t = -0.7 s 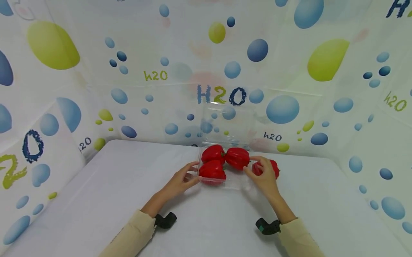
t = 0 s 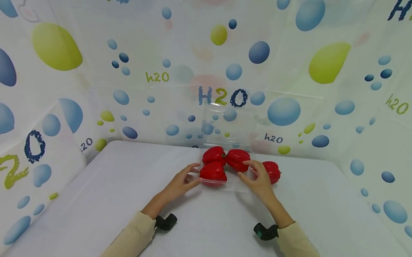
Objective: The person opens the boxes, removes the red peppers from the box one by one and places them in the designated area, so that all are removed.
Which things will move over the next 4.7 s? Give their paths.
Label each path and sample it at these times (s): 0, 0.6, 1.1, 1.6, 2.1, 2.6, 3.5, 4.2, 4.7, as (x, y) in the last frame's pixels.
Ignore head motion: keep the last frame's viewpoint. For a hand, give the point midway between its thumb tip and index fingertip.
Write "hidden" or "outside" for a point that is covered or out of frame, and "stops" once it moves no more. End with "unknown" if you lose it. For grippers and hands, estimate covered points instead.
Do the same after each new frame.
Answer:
right hand: (236, 169) (229, 172) (225, 172) (222, 172) (217, 172) (213, 172) stops

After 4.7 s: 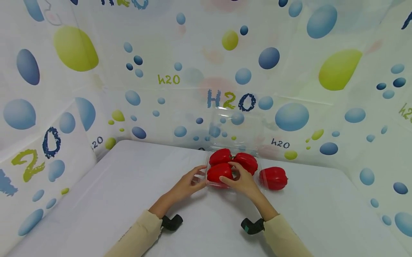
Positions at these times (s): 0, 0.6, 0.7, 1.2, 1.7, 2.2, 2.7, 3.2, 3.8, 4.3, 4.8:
red bell pepper: (220, 174) (221, 174) (222, 173) (222, 174) (223, 172) (224, 172) (226, 171) (230, 172) (237, 174) (243, 178) (249, 181)
right hand: (220, 172) (221, 172) (221, 172) (222, 170) (224, 170) (225, 169) (227, 169) (232, 169) (239, 172) (246, 176) (252, 179)

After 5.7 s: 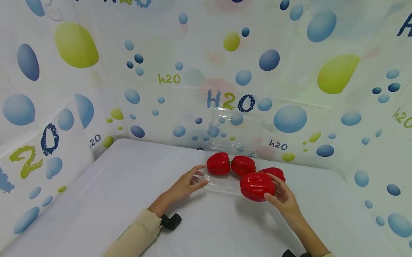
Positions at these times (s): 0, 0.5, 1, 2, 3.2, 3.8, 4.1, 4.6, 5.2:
red bell pepper: (257, 186) (262, 190) (266, 192) (274, 197) (279, 202) (279, 203) (280, 201) stops
right hand: (260, 184) (265, 187) (268, 189) (277, 193) (279, 196) (279, 197) (281, 195) stops

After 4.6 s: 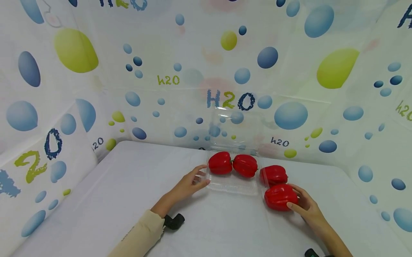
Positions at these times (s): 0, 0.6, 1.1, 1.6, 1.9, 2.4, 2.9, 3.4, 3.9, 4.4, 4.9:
right hand: (282, 192) (283, 192) (283, 192) (283, 191) (287, 188) (294, 186) (296, 184) (298, 183) (300, 182) (297, 182) (290, 182)

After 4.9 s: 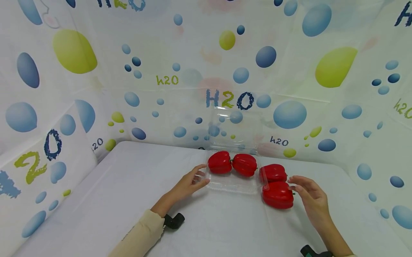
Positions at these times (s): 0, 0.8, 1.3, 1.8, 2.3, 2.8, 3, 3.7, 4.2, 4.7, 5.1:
right hand: (289, 180) (274, 178) (264, 176) (254, 174) (250, 169) (248, 166) (247, 166) (245, 165) (244, 164) stops

